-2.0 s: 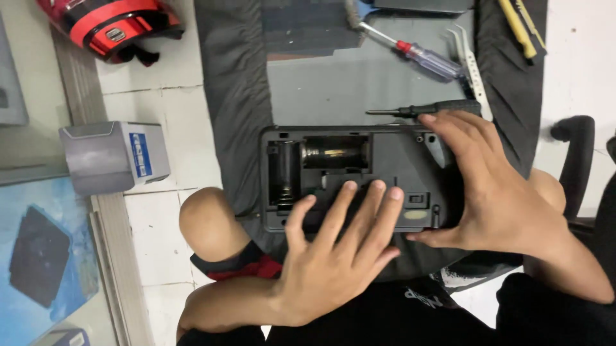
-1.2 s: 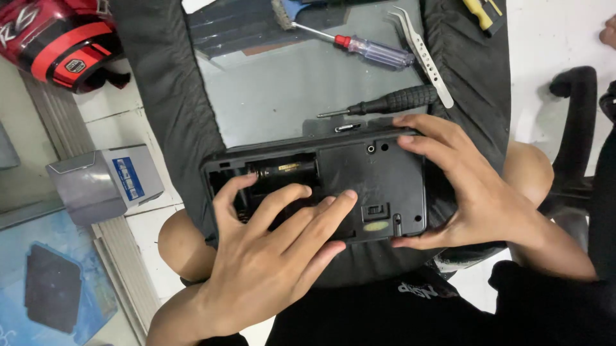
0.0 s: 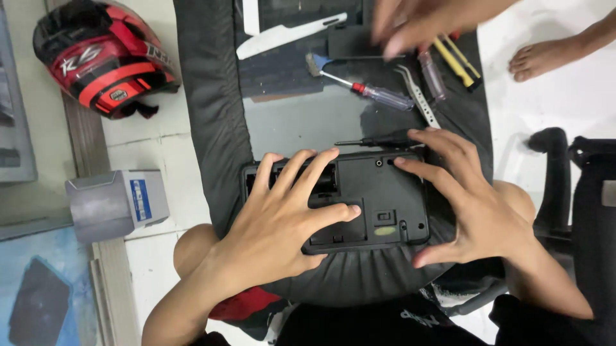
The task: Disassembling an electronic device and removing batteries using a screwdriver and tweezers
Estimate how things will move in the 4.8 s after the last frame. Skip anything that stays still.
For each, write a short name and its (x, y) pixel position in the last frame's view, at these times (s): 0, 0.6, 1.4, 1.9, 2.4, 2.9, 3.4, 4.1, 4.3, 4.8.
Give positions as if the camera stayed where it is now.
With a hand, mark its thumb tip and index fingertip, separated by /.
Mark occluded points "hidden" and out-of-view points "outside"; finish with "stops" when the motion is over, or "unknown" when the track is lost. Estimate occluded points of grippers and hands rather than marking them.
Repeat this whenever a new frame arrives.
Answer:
left hand: (322, 256)/(354, 211) (322, 259)/(346, 217) (324, 261)/(346, 216) (320, 265)/(346, 220) (319, 262)/(344, 219) (322, 257)/(349, 215) stops
right hand: (414, 268)/(400, 162) (442, 151)/(448, 141) (401, 101)/(408, 79) (320, 5)/(328, 1) (336, 10)/(337, 20) (393, 153)/(390, 146) (381, 169)/(379, 155) (383, 174)/(376, 158) (392, 176)/(381, 157) (380, 171)/(381, 159)

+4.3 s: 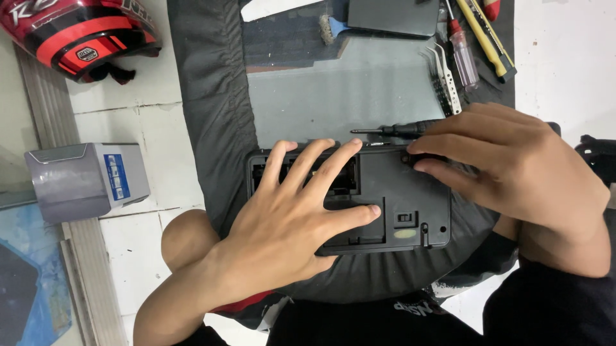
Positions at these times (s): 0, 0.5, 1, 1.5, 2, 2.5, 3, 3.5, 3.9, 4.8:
left hand: (332, 256)/(371, 212) (333, 257)/(374, 211) (333, 257)/(373, 211) (331, 259)/(373, 208) (331, 258)/(374, 208) (334, 257)/(375, 209) (333, 258)/(375, 211) (365, 273)/(376, 216) (354, 226)/(379, 212) (359, 266)/(387, 240)
right hand: (425, 172)/(416, 150) (411, 166)/(413, 152) (442, 236)/(436, 226) (438, 237)/(429, 225) (448, 244)/(442, 234) (466, 172)/(475, 160) (454, 207)/(463, 152) (411, 252)/(430, 158) (428, 203)/(444, 139) (440, 194)/(418, 157)

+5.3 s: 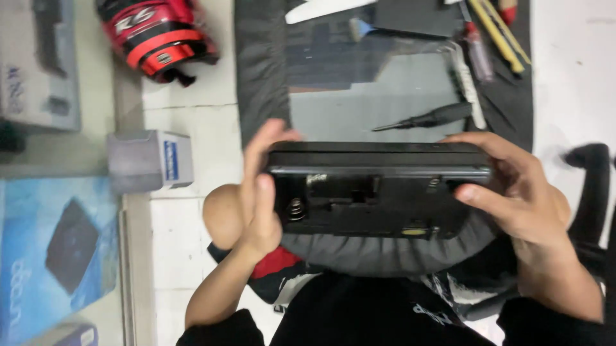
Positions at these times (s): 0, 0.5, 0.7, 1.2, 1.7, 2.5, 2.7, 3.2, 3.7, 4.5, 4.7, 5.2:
black portable radio: (375, 188) (384, 182) (384, 180) (379, 181) (382, 180) (387, 179) (384, 176) (386, 179) (376, 181) (378, 182) (377, 182) (384, 178)
left hand: (262, 183)/(272, 131) (268, 172)/(289, 145) (272, 171)/(289, 147) (260, 177)/(289, 142) (276, 181)/(286, 155) (275, 189)/(285, 156) (275, 182)/(286, 154) (275, 184)/(285, 150) (325, 202)/(288, 156) (324, 200)/(288, 160) stops
right hand: (456, 189)/(449, 145) (464, 174)/(447, 133) (463, 170)/(450, 130) (461, 165)/(446, 131) (460, 162)/(444, 130) (466, 171)/(452, 127) (462, 163)/(448, 126) (463, 165)/(449, 126) (462, 165)/(443, 127) (463, 169)/(444, 128) (460, 171)/(443, 129) (467, 167)/(447, 127)

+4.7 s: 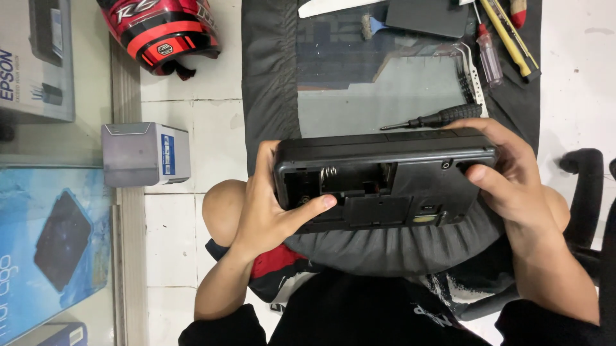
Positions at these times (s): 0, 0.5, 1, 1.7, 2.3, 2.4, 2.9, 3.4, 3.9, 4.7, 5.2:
black portable radio: (383, 180) (388, 178) (378, 176) (372, 171) (370, 174) (370, 174) (367, 170) (357, 171) (308, 158) (306, 119) (313, 127)
screwdriver with translucent pink handle and red collar: (488, 53) (488, 53) (488, 53) (488, 53) (492, 45) (491, 42) (521, 61) (530, 72) (542, 77) (492, 148) (467, 148)
left hand: (330, 196)/(295, 154) (331, 197)/(294, 159) (330, 193)/(293, 155) (328, 186)/(294, 151) (324, 183)/(294, 156) (324, 183)/(294, 158) (323, 182)/(293, 157) (311, 183)/(279, 152) (262, 175)/(239, 145) (257, 155)/(226, 131) (268, 157)/(239, 131)
right hand: (469, 170)/(450, 128) (476, 166)/(454, 126) (497, 164)/(451, 121) (512, 161)/(526, 174) (491, 69)/(504, 50) (486, 60)/(505, 43) (526, 83)/(530, 85) (527, 93)/(536, 93) (529, 104)/(540, 95) (502, 159)/(503, 147) (467, 160)/(480, 147)

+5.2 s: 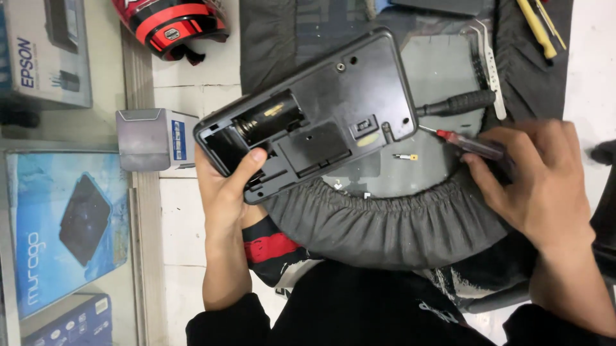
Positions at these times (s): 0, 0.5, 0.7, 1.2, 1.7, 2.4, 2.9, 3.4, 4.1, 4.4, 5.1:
black portable radio: (308, 117) (307, 121) (310, 123) (310, 128) (317, 131) stops
screwdriver with translucent pink handle and red collar: (466, 143) (452, 143) stops
small silver metal connector with brass tab: (406, 157) (407, 157) (405, 158) (408, 166) (418, 112) (396, 114) (397, 108) (379, 104) (432, 101) (434, 100) (444, 103)
left hand: (260, 149)/(232, 121) (264, 154)/(229, 122) (265, 157)/(229, 128) (266, 162)/(226, 131) (275, 167)/(230, 135) (275, 169)/(231, 134) (275, 167)/(233, 138) (277, 168)/(230, 139) (279, 167)/(229, 142) (277, 166)/(229, 140) (276, 163)/(231, 135)
right hand: (474, 154)/(488, 140) (405, 166)/(411, 146) (406, 162)/(409, 154) (409, 171)/(412, 164) (422, 120)/(420, 110) (407, 119)/(409, 113) (403, 116)/(410, 111) (389, 111)/(390, 113) (437, 94)/(436, 79) (440, 99)/(421, 80) (448, 106)/(438, 95)

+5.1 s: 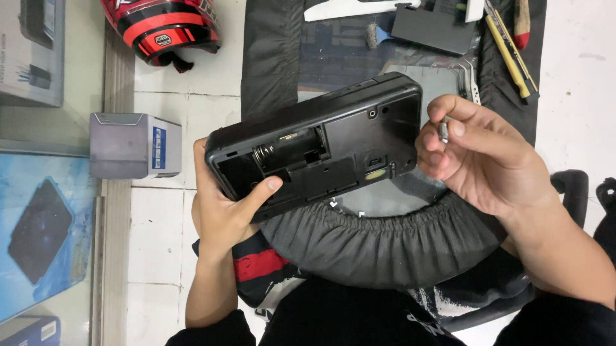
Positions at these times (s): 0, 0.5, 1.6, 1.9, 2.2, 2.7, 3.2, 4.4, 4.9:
black portable radio: (316, 146) (318, 145) (309, 138) (346, 178) (361, 186) (350, 173) (351, 184) (326, 178) (341, 183)
small silver metal connector with brass tab: (444, 130) (430, 126) (419, 108) stops
left hand: (276, 177)/(230, 146) (276, 176)/(231, 143) (288, 201)/(212, 180) (282, 254)/(254, 221) (274, 236)/(282, 215) (272, 226)/(265, 216) (266, 217)/(284, 202) (241, 228)/(255, 207) (254, 236)/(266, 213)
right hand: (447, 133)/(439, 122) (440, 123)/(443, 118) (414, 149)/(372, 154) (412, 140)/(376, 139) (407, 142)/(376, 138) (405, 141)/(374, 134) (393, 152)/(379, 141) (388, 150)/(400, 139) (390, 155)/(391, 144)

